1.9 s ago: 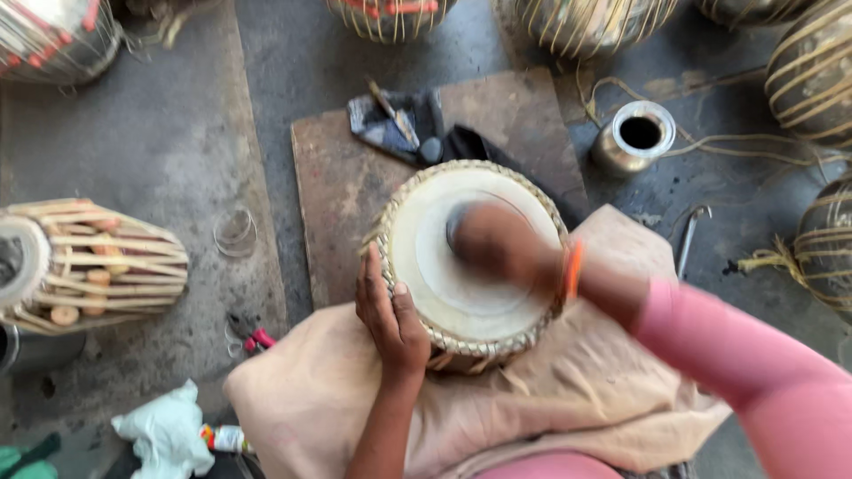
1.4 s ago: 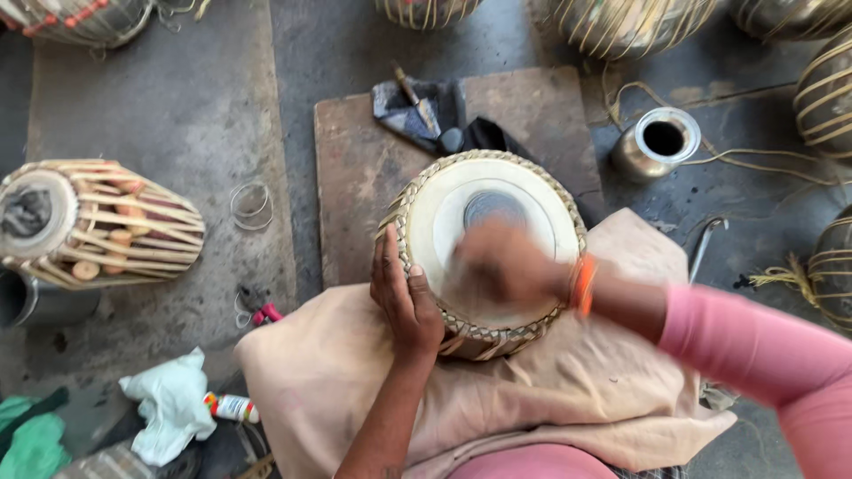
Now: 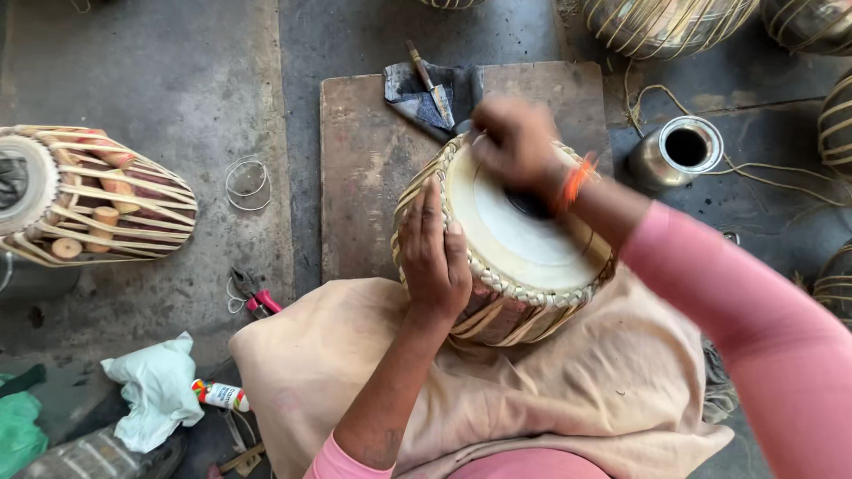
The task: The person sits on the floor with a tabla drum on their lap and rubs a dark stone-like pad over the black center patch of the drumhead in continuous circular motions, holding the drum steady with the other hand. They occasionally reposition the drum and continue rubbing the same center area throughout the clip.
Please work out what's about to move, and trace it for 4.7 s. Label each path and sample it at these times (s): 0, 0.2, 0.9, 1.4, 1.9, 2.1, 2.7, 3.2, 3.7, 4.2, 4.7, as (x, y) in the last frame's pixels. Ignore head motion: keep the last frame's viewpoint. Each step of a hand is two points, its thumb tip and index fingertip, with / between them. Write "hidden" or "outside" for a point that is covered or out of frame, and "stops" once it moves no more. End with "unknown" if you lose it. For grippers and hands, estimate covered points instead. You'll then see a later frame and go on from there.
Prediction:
tabla drum with cream head, black center patch and braided rim: (509, 242) (509, 237) (492, 263) (488, 265) (476, 265) (473, 270) (478, 270) (486, 273) stops
small dark rubbing stone: (487, 138) (466, 201) hidden hidden hidden hidden hidden hidden hidden hidden hidden
left hand: (456, 221)/(433, 177) (448, 226)/(428, 183) (410, 296)/(390, 254) (404, 297)/(383, 254) (428, 219)/(414, 178) (424, 213)/(415, 176) (436, 211)/(429, 173) (439, 198)/(449, 174) (416, 175)/(450, 180) stops
right hand: (468, 158)/(472, 144) (458, 181)/(466, 167) (453, 239)/(453, 224) (471, 277)/(469, 262) (474, 246)/(476, 231) (463, 294)/(461, 278) (466, 328)/(463, 311) (460, 273)/(462, 257) (433, 288)/(433, 272) (433, 321)/(432, 303) (428, 255)/(433, 239)

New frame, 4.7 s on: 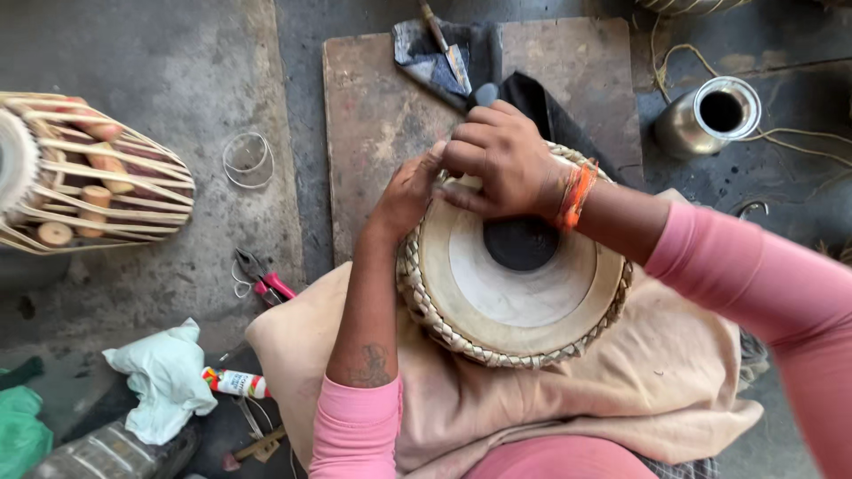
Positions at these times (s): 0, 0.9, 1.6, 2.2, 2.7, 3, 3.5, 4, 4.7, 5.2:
tabla drum with cream head, black center patch and braided rim: (514, 255) (511, 255) (509, 256) (511, 260) (505, 260) (503, 260) (509, 259) (509, 261) (489, 254) (497, 258)
left hand: (437, 146)/(466, 152) (432, 149)/(467, 157) (429, 151)/(455, 161) (432, 156)/(462, 159) (436, 159)/(461, 157) (436, 162)/(460, 158) (434, 161)/(455, 159) (440, 173)/(456, 167) (444, 170)/(447, 148) (448, 162)/(459, 150)
right hand: (456, 235)/(460, 218) (459, 256)/(464, 238) (445, 234)/(454, 216) (476, 252)/(486, 233) (512, 325)/(518, 303) (504, 326)/(509, 302) (454, 245)/(465, 226) (452, 321)/(458, 296) (458, 283)/(472, 262) (454, 306)/(465, 282)

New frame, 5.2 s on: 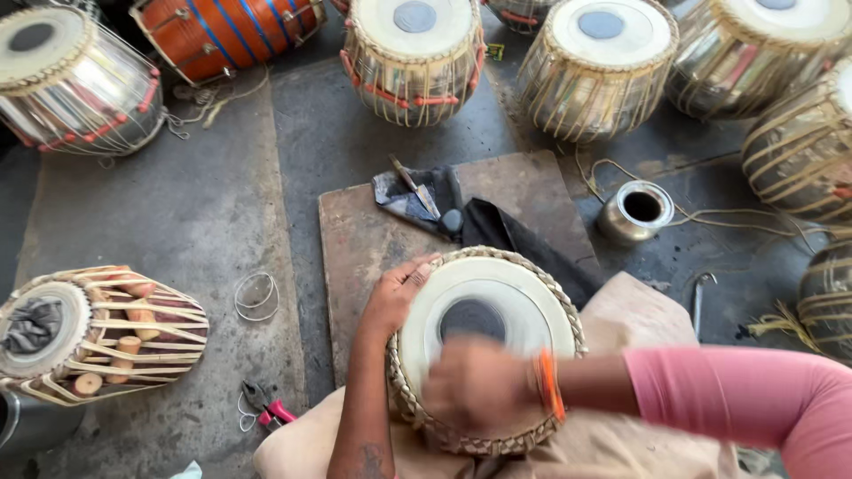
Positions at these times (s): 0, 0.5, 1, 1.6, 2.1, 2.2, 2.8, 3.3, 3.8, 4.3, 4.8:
right hand: (445, 398)/(452, 373) (436, 345)/(450, 326) (440, 392)/(448, 371) (436, 346)/(447, 328) (451, 439)/(456, 415) (436, 354)/(449, 336) (451, 407)/(461, 385) (470, 395)/(473, 376) (471, 379)/(473, 362) (471, 387)/(468, 370) (470, 390)/(464, 373)

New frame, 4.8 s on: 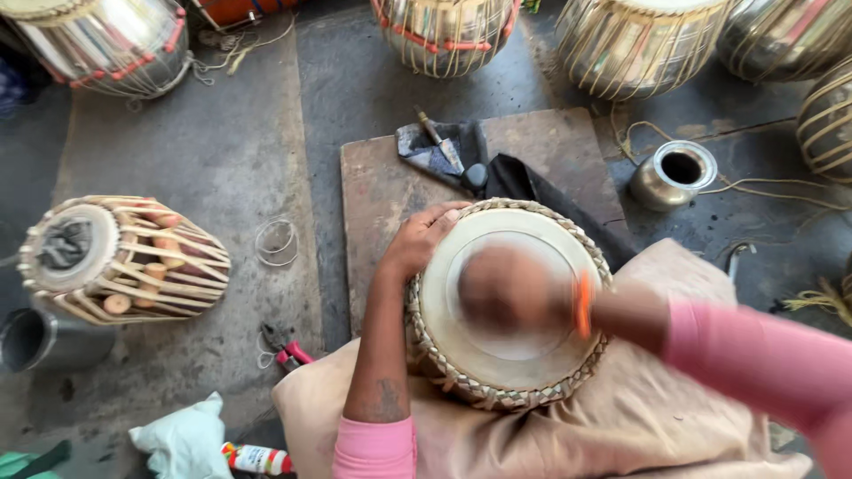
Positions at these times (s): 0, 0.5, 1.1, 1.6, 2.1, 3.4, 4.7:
left hand: (452, 216)/(463, 210) (445, 214)/(462, 209) (444, 209)/(462, 207) (428, 197)/(467, 208) (424, 194)/(457, 202) stops
right hand: (486, 342)/(481, 325) (473, 330)/(465, 314) (460, 308)/(451, 292) (473, 362)/(457, 350) (457, 316)/(442, 292) (444, 298)/(436, 286) (444, 318)/(445, 304)

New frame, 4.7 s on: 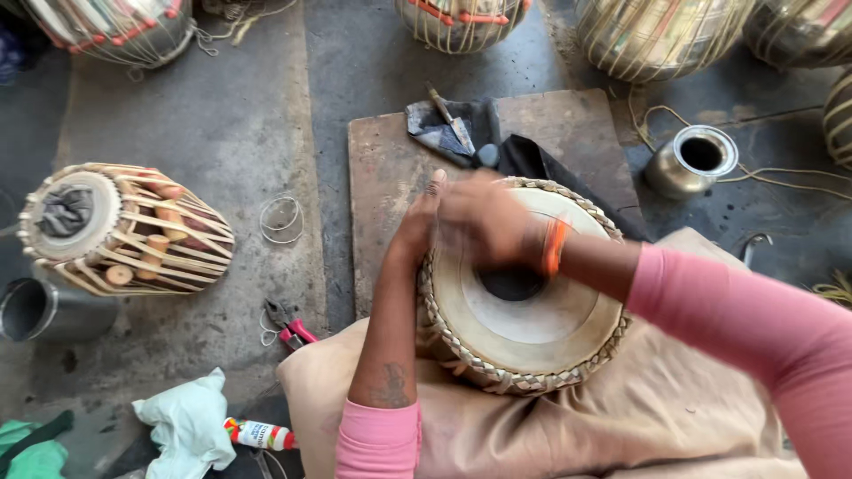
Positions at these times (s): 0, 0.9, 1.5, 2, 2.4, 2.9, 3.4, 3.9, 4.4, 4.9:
small dark rubbing stone: hidden hidden hidden (462, 215) hidden hidden hidden hidden (532, 222) hidden
right hand: (452, 301)/(453, 287) (457, 322)/(467, 311) (475, 272)/(464, 264) (465, 260)/(450, 252) (475, 272)/(463, 264) (497, 310)/(484, 304) (505, 260)/(496, 248) (512, 312)/(502, 303) (513, 260)/(508, 248) (491, 311)/(484, 299)

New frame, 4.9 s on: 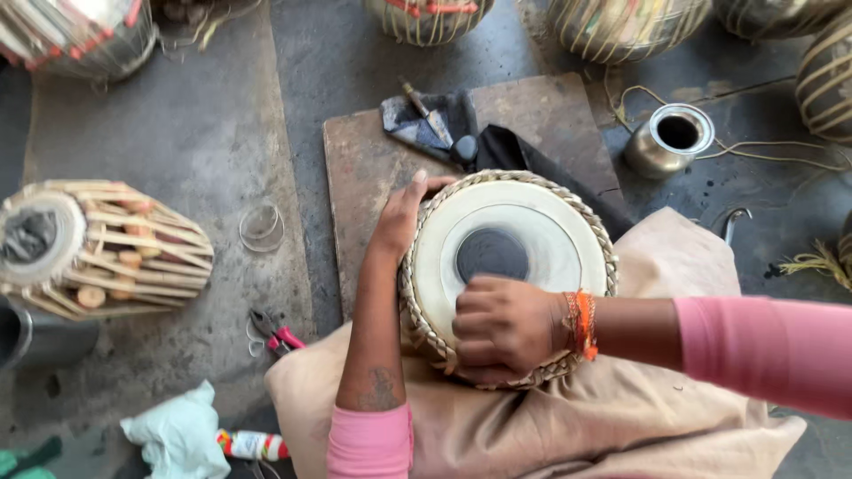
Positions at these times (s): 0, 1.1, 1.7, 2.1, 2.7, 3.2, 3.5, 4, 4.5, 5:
right hand: (477, 305)/(469, 293) (443, 279)/(438, 274) (438, 251)/(437, 239) (454, 245)/(450, 235) (475, 278)/(495, 270) (484, 281)/(500, 271) (479, 300)/(493, 289) (471, 242)/(492, 236) (480, 305)/(495, 297) (469, 256)/(487, 250)

